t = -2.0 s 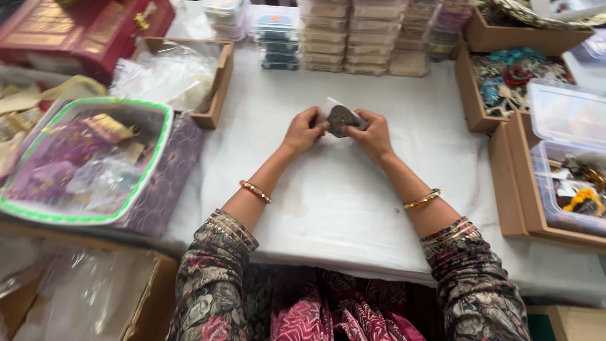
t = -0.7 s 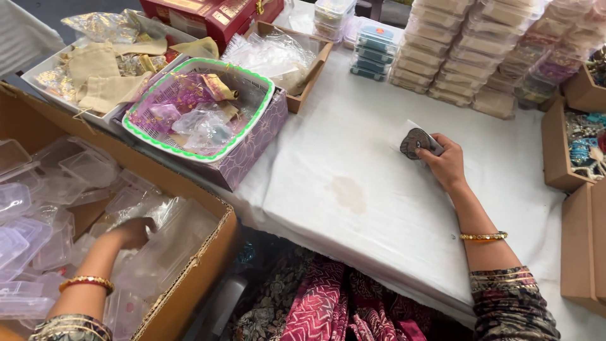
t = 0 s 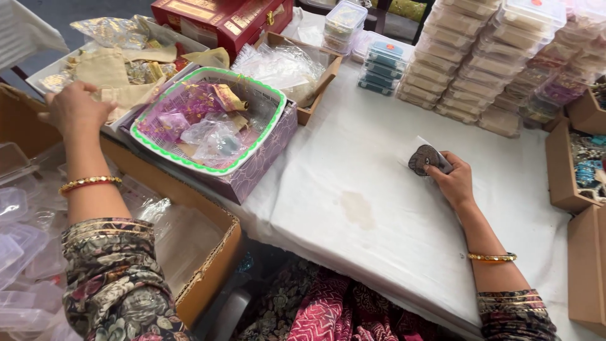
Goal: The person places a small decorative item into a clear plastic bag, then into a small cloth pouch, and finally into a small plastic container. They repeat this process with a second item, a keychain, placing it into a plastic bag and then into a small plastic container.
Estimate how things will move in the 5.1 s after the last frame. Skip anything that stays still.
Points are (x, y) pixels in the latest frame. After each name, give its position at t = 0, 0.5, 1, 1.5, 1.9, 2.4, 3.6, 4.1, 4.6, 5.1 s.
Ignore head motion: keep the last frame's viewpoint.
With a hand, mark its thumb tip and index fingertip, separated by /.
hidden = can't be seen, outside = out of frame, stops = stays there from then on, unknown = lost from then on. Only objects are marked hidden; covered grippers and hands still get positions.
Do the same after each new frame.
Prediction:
dark round ornament in a clear plastic bag: (425, 160) (423, 160) (442, 159) (448, 164) (442, 183) (432, 186) (415, 192) (409, 185) hidden hidden
beige cloth drawstring pouch: (123, 98) (241, 13) (381, 189) (380, 190) (382, 189) (386, 185) (380, 174) (377, 175) (375, 176) (394, 179)
left hand: (113, 103)/(94, 90) (203, 16)/(214, 17) (418, 178)/(428, 185) (403, 181)/(408, 166) (408, 179)/(413, 162) (411, 172)/(419, 159) (413, 178)/(427, 167) (409, 174)/(422, 162) (412, 174)/(420, 161) (411, 164)/(418, 149)
right hand: (426, 167)/(429, 159) (424, 167)/(429, 158) (445, 166)/(454, 152) (456, 167)/(463, 150) (447, 178)/(440, 164) (429, 183)/(431, 164) (416, 185)/(424, 165) (414, 189)/(420, 165) (409, 183)/(415, 163) (418, 182)/(420, 153)

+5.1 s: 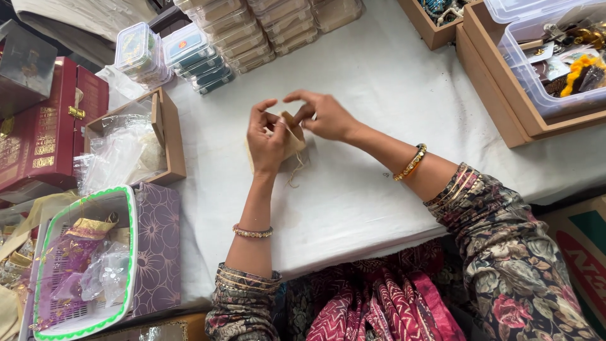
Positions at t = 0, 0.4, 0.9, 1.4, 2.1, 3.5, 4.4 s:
beige cloth drawstring pouch: (284, 142) (279, 119) (290, 129) (288, 111) (293, 120) (292, 127) (296, 126)
left hand: (282, 119)/(275, 102) (254, 113)/(246, 103) (277, 115)/(278, 112) (261, 113)/(259, 97) (282, 118)/(276, 113) (285, 123)/(282, 123) (288, 125)/(275, 110)
right hand: (304, 126)/(283, 100) (286, 123)/(284, 98) (293, 107)/(290, 103) (295, 95)/(292, 92) (293, 106)/(289, 85) (300, 130)/(292, 109) (298, 141)/(282, 101)

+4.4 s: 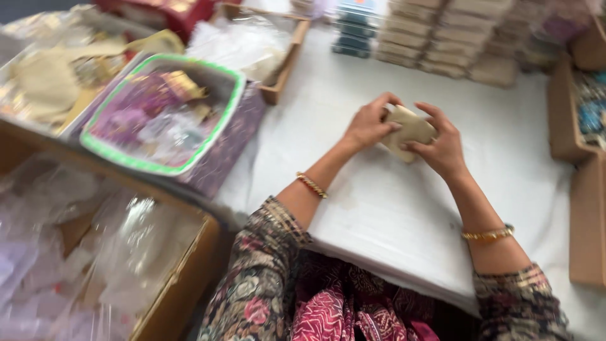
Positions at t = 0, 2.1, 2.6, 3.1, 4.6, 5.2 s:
beige cloth drawstring pouch: (407, 133) hidden (536, 142) (493, 134) (468, 149) (450, 157)
small clear plastic container with hinged lid: hidden outside (244, 264) (443, 152) (421, 166) (416, 173)
left hand: (398, 127)/(397, 107) outside unknown

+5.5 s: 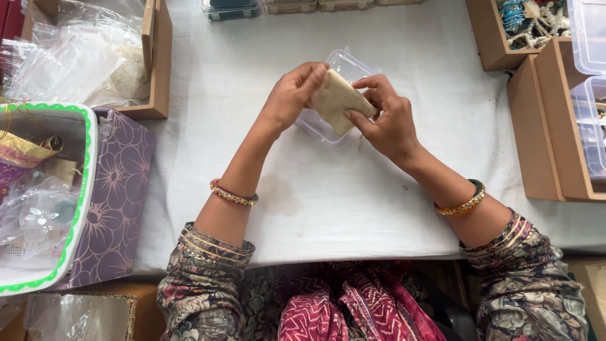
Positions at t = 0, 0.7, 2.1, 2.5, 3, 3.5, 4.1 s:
beige cloth drawstring pouch: (339, 100) (326, 108) (328, 129) (342, 130) (338, 132) (334, 127) (330, 131)
small clear plastic container with hinged lid: (329, 116) (323, 121) (328, 127) stops
left hand: (322, 73)/(329, 66) (302, 122)/(311, 90) (314, 112)/(317, 105) (339, 132)/(338, 119) (333, 132)/(333, 109) (311, 110)/(317, 118) (312, 113)/(314, 111)
right hand: (347, 111)/(356, 89) (346, 113)/(340, 97) (339, 125)/(340, 114) (363, 132)/(364, 112) (350, 128)/(342, 123) (370, 96)/(365, 83) (346, 142)/(344, 129)

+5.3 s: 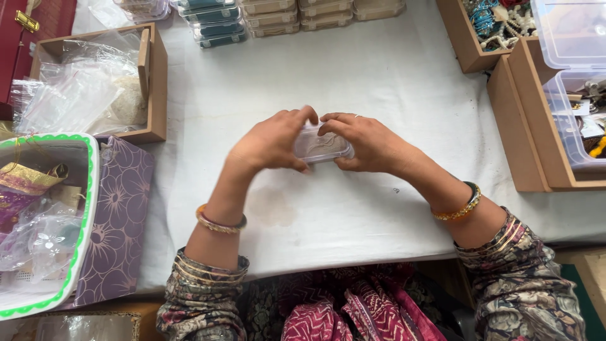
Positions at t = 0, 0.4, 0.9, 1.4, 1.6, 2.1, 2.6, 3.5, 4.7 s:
beige cloth drawstring pouch: (324, 144) (390, 18) outside outside stops
small clear plastic container with hinged lid: (324, 143) (390, 16) outside outside stops
left hand: (304, 171)/(312, 121) (312, 151)/(308, 101) (312, 156)/(309, 104) (315, 152)/(311, 104) (316, 149)/(312, 102) (320, 145)/(314, 100) stops
right hand: (342, 160)/(323, 133) (403, 43)/(405, 4) (390, 7)/outside (506, 21)/outside outside outside outside outside outside

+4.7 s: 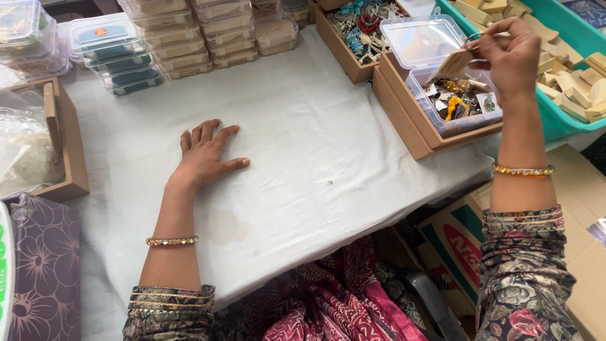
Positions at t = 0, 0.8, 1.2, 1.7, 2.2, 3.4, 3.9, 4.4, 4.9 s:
engraved wooden keychain with metal ring: (454, 63) (299, 147) (306, 153) (285, 148) (281, 150) stops
left hand: (251, 167)/(237, 129) (249, 166)/(237, 130) (250, 167)/(236, 130) (250, 166)/(236, 129) (251, 167)/(236, 129) (270, 160)/(278, 141) (271, 164)/(275, 141) (266, 161)/(273, 142) (266, 161)/(273, 141)
right hand: (479, 36)/(482, 34) (298, 143)/(287, 136) (306, 156)/(289, 137) (301, 141)/(289, 144) (286, 146)/(277, 131) stops

